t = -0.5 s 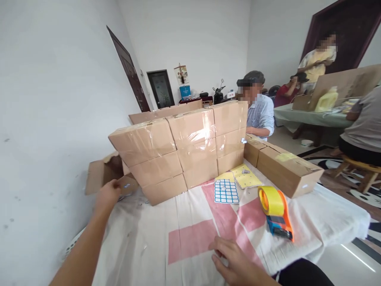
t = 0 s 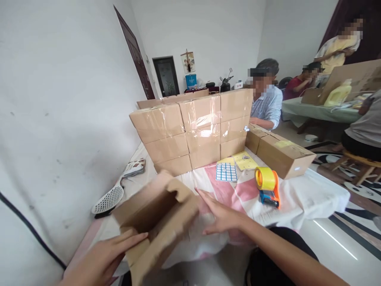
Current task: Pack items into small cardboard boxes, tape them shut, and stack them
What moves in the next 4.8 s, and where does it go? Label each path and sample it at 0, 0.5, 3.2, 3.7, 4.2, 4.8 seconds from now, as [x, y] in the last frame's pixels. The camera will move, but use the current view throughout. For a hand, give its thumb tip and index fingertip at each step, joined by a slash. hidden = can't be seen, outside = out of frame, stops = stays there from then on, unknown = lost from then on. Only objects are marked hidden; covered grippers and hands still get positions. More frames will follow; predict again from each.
small cardboard box with worn, taped flaps: [156, 222] [184, 227] [183, 212] [181, 210] [180, 208] [183, 205]
white Super Meal pouch: [135, 168] [135, 168] hidden [189, 203] [191, 197] [191, 197]
left hand: [119, 250]/[144, 238] [143, 228]/[167, 219] unknown

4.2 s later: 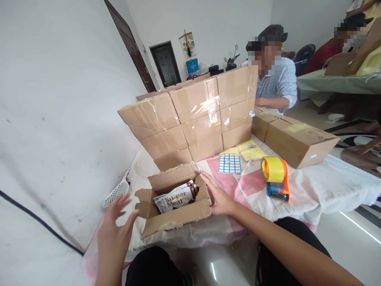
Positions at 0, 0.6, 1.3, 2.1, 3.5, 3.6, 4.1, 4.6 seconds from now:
small cardboard box with worn, taped flaps: [176, 203] [179, 200] [185, 199] [183, 187] [177, 186] stops
orange tape dispenser with yellow roll: [276, 177] [276, 177] [276, 177] [261, 174] [245, 196] stops
left hand: [142, 209]/[136, 191] [153, 207]/[144, 191] [184, 210]/[175, 192] [182, 191]/[177, 179] [234, 200]/[236, 200] [232, 199]/[233, 203] [245, 205]/[244, 213] [249, 210]/[247, 212]
right hand: [200, 210]/[200, 174] [200, 206]/[205, 166] [203, 208]/[198, 175] [262, 170]/[263, 167] [247, 193]/[243, 186] [247, 194]/[242, 187] [248, 192]/[246, 187] [249, 187]/[248, 185]

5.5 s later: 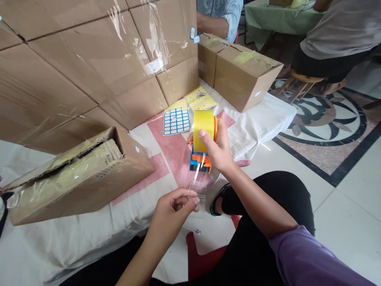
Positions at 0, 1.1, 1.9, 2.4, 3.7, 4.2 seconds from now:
small cardboard box with worn, taped flaps: [80, 176] [80, 176] [80, 176] [86, 180] [87, 180] [61, 195]
orange tape dispenser with yellow roll: [204, 141] [219, 124] stops
left hand: [200, 199]/[198, 199] [131, 212]/[134, 212] [113, 235]/[123, 218] [64, 194]/[36, 175] [54, 205]/[41, 192] [50, 204]/[10, 189]
right hand: [199, 129]/[204, 127] [222, 102]/[230, 108] unknown

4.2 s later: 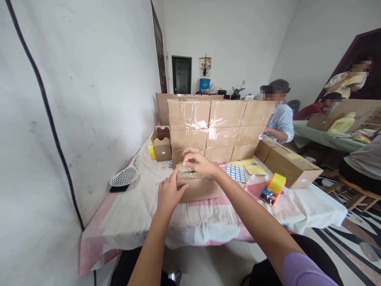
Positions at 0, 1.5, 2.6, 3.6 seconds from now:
small cardboard box with worn, taped flaps: [198, 182] [209, 191] [317, 191] [279, 164]
left hand: [185, 184]/[178, 170] [190, 194]/[195, 190] [219, 199]/[224, 200] [212, 195]/[215, 193]
right hand: [181, 164]/[184, 166] [228, 220]/[228, 178] [329, 200]/[349, 193] [293, 181]/[304, 165]

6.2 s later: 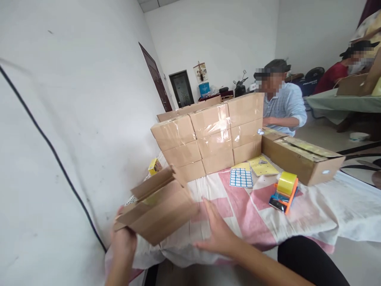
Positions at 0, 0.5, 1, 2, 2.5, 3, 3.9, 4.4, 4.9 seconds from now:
yellow snack carton: [155, 167] [155, 167] [167, 172] [202, 187] [200, 191] [204, 189] [202, 190] [197, 190] hidden
right hand: [197, 249]/[201, 202] [223, 208]/[225, 178] [223, 210]/[223, 182] [217, 212]/[219, 180] [216, 211]/[217, 179] [216, 210]/[218, 180] [216, 211]/[217, 180] [215, 207]/[213, 182] [211, 195]/[211, 178]

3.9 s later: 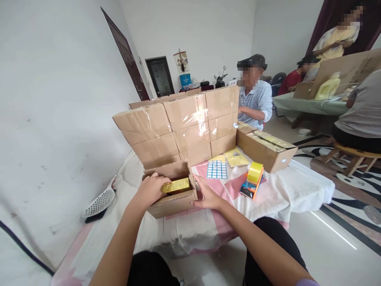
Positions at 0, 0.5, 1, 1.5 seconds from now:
left hand: [164, 191]/[172, 186] [146, 194]/[147, 180] [149, 188]/[144, 174] [166, 188]/[172, 179]
right hand: [192, 205]/[193, 174] [190, 201]/[189, 176] [186, 189]/[187, 172] [189, 190]/[187, 173]

